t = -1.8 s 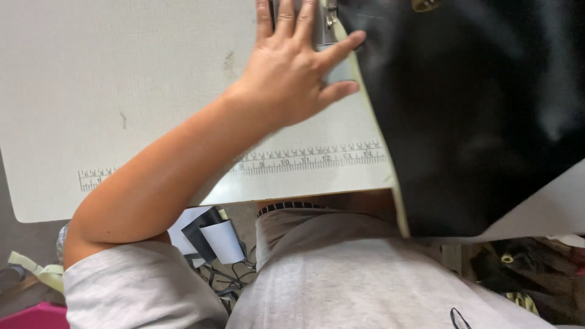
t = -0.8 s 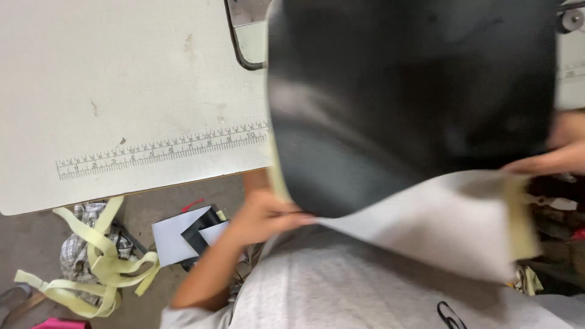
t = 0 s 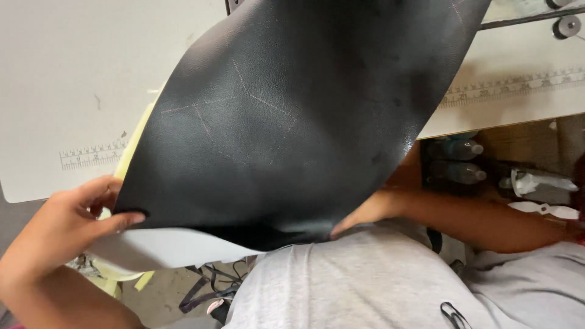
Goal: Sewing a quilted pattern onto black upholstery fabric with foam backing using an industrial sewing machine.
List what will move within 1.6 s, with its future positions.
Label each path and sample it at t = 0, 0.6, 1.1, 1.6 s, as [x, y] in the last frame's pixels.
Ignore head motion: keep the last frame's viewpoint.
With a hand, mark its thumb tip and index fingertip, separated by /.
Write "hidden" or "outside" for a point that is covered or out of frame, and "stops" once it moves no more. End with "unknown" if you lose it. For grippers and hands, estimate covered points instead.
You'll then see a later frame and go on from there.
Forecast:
black foam-backed upholstery panel: [320, 101] [332, 83] [345, 84] [362, 80]
left hand: [136, 217]/[139, 200] [203, 75]/[191, 60] [219, 93]/[210, 47] [297, 73]/[292, 14]
right hand: [325, 236]/[310, 194] [536, 65]/[516, 77] [489, 64]/[500, 58] [496, 50]/[514, 1]

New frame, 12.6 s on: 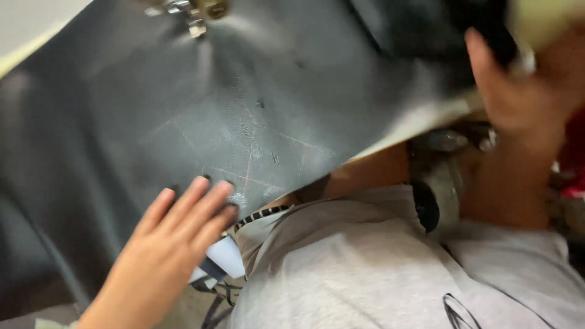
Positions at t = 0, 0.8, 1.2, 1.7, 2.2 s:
black foam-backed upholstery panel: [210, 105] [231, 98] [230, 78] [254, 53] [253, 56]
left hand: [199, 246]/[232, 212] [256, 173]/[242, 118] [330, 130]/[324, 114] [430, 92]/[462, 64] [421, 93]/[470, 72]
right hand: [476, 34]/[540, 16] [538, 48]/[551, 35] [473, 88]/[491, 89] [468, 96]/[487, 118] [487, 62]/[525, 55]

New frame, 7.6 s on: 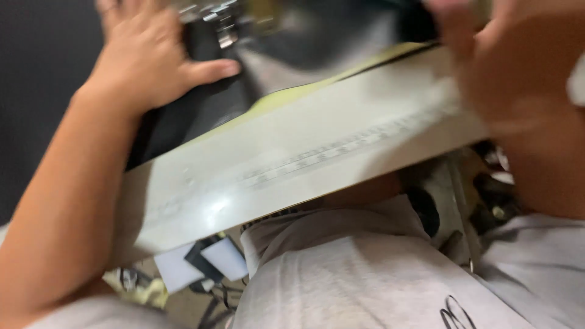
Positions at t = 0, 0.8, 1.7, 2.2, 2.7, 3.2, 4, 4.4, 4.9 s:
black foam-backed upholstery panel: hidden [165, 101] [146, 146] [105, 176] [109, 156] [101, 158] [61, 138] [44, 132] [115, 122]

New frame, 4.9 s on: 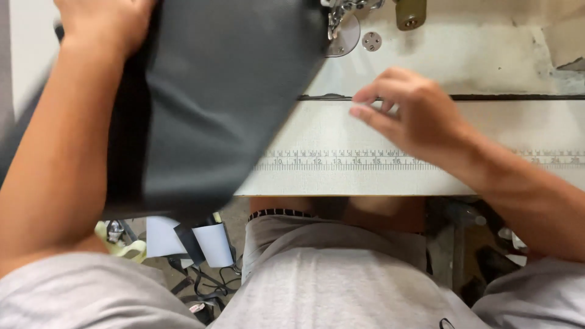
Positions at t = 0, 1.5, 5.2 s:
black foam-backed upholstery panel: [197, 78] [268, 135] [329, 101]
left hand: outside/[111, 3] [330, 133]/[322, 43] [310, 134]/[321, 69]
right hand: [355, 112]/[357, 104] [392, 127]/[376, 82] [355, 207]/[360, 165]

